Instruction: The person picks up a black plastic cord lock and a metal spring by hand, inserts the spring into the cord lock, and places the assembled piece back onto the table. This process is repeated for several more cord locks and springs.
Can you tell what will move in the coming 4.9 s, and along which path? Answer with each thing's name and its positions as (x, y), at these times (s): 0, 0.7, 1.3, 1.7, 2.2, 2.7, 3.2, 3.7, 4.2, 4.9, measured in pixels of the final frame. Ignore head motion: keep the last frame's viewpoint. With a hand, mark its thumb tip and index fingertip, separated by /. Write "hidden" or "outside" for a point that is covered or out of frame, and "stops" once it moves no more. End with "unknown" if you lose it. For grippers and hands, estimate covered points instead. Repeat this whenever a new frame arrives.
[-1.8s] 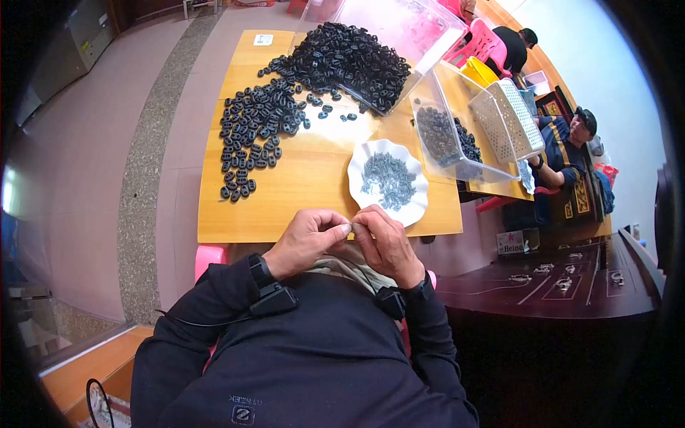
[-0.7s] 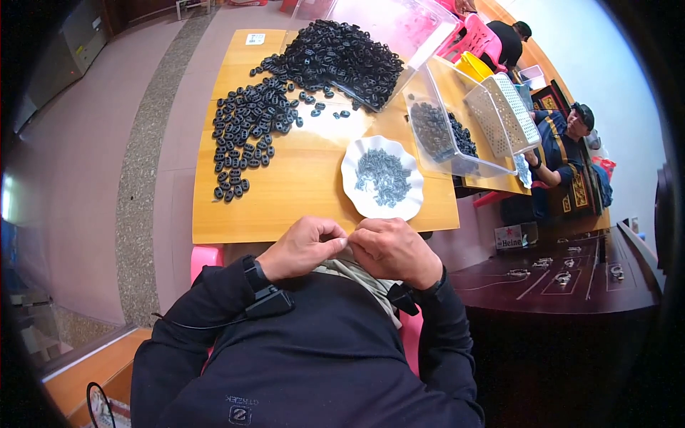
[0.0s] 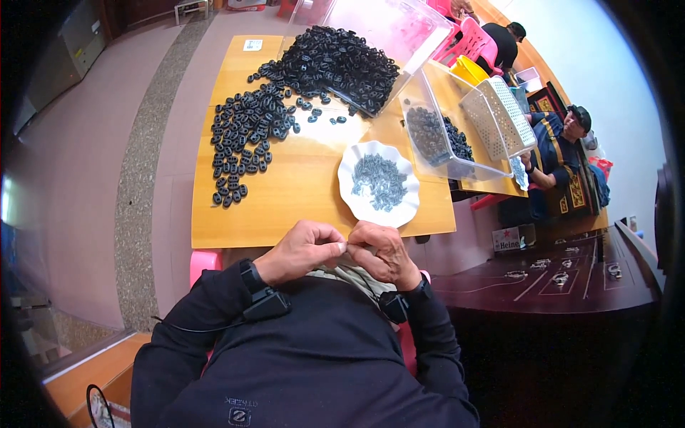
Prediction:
small black cord lock plunger: hidden hidden (345, 240) (344, 240) (342, 239) (340, 237) (339, 234) hidden hidden (335, 219)
small metal spring: hidden hidden hidden hidden hidden hidden (361, 225) hidden hidden (341, 220)
right hand: (351, 249)/(357, 247) (351, 238)/(350, 235) (386, 201)/(387, 197) (377, 203)/(372, 197) (372, 207)/(370, 204) (365, 232)/(372, 214) (366, 229)/(368, 225) (349, 241)/(354, 234) (345, 230)/(345, 224) (347, 222)/(345, 219)

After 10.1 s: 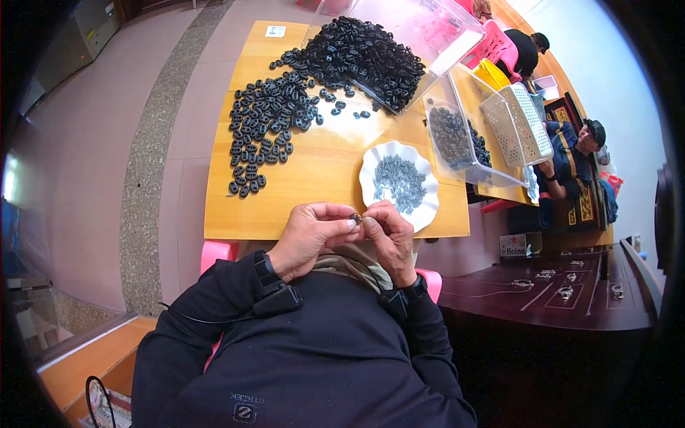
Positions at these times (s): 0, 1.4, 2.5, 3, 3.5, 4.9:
small black cord lock plunger: (356, 218) (356, 217) (354, 220) (359, 215) (359, 217) (344, 200)
left hand: (351, 221)/(354, 214) (351, 220)/(353, 213) (349, 223)/(352, 217) (350, 216)/(354, 209) (351, 218)/(356, 212) (341, 205)/(343, 199)
right hand: (366, 220)/(365, 220) (367, 216)/(364, 216) (362, 222)/(361, 221) (369, 214)/(364, 217) (368, 217)/(362, 218) (368, 174)/(367, 172)

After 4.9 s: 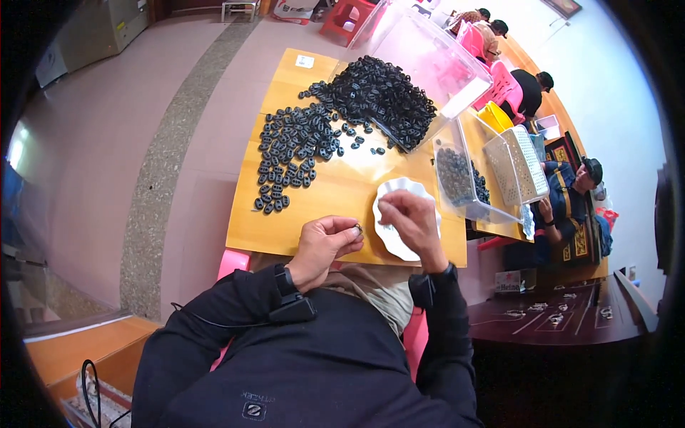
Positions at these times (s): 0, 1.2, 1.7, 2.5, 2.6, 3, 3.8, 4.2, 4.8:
small black cord lock plunger: (359, 227) (344, 210) (348, 217) (347, 221) (347, 220) (348, 220) (351, 225) stops
black oval cord lock housing: hidden (362, 197) (359, 229) (357, 231) (357, 230) (359, 230) (361, 234) stops
left hand: (356, 231)/(358, 225) (339, 214)/(341, 209) (346, 222)/(345, 215) (349, 228)/(347, 217) (349, 227)/(347, 217) (349, 226)/(347, 216) (351, 230)/(350, 222) stops
right hand: (383, 205)/(382, 203) (365, 202)/(362, 191) (361, 236)/(359, 222) (358, 238)/(355, 223) (357, 238)/(355, 223) (368, 230)/(358, 228) (361, 240)/(362, 229) (365, 239)/(365, 230) (364, 242)/(365, 237)

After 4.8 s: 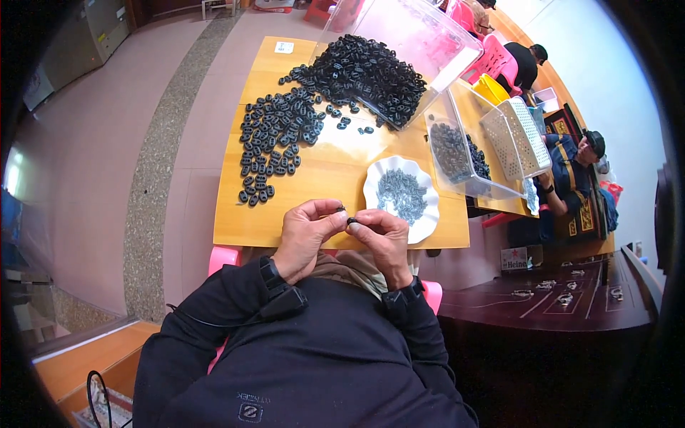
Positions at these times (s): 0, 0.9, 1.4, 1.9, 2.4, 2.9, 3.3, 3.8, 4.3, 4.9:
small black cord lock plunger: (341, 209) (347, 215) (348, 217) (350, 217) (354, 218) (356, 222) (358, 222) hidden hidden hidden
left hand: (341, 214)/(340, 206) (343, 220)/(343, 214) (345, 222)/(345, 217) (346, 222)/(345, 216) (348, 223)/(351, 218) (354, 228)/(357, 218) (357, 229)/(361, 221) (351, 220)/(356, 218) (347, 227)/(353, 229) (347, 220)/(350, 226)
right hand: (355, 227)/(356, 222) (366, 216)/(362, 211) (364, 218)/(361, 212) (363, 219)/(358, 214) (365, 220)/(360, 215) (370, 225)/(364, 220) (371, 227)/(365, 224) (357, 233)/(359, 214) (353, 238)/(357, 223) (399, 216)/(405, 204)

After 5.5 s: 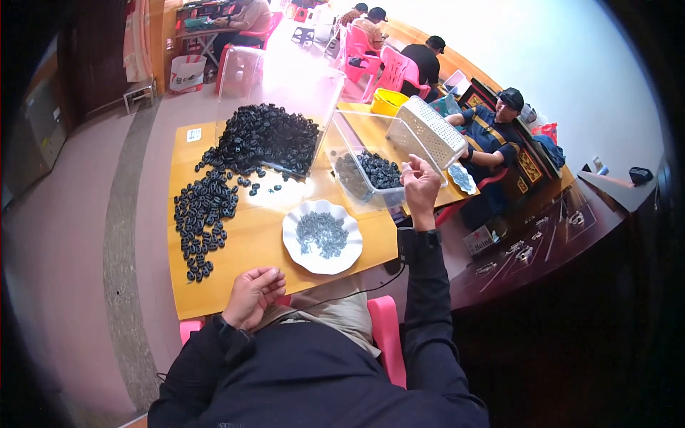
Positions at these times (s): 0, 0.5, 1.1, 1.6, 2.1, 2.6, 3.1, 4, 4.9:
left hand: (273, 270)/(277, 272) (274, 271)/(279, 272) (276, 272)/(278, 271) (274, 273)/(277, 270) (274, 273)/(278, 271) (275, 273)/(279, 272) (279, 271)/(284, 269) (270, 261)/(275, 258) (269, 258)/(274, 257)
right hand: (405, 164)/(409, 155) (372, 219)/(372, 214) (360, 230)/(362, 225) (356, 233)/(359, 227) (354, 234)/(357, 228) (352, 237)/(353, 231) (356, 234)/(356, 230) (273, 179)/(270, 169) (262, 177)/(256, 167)

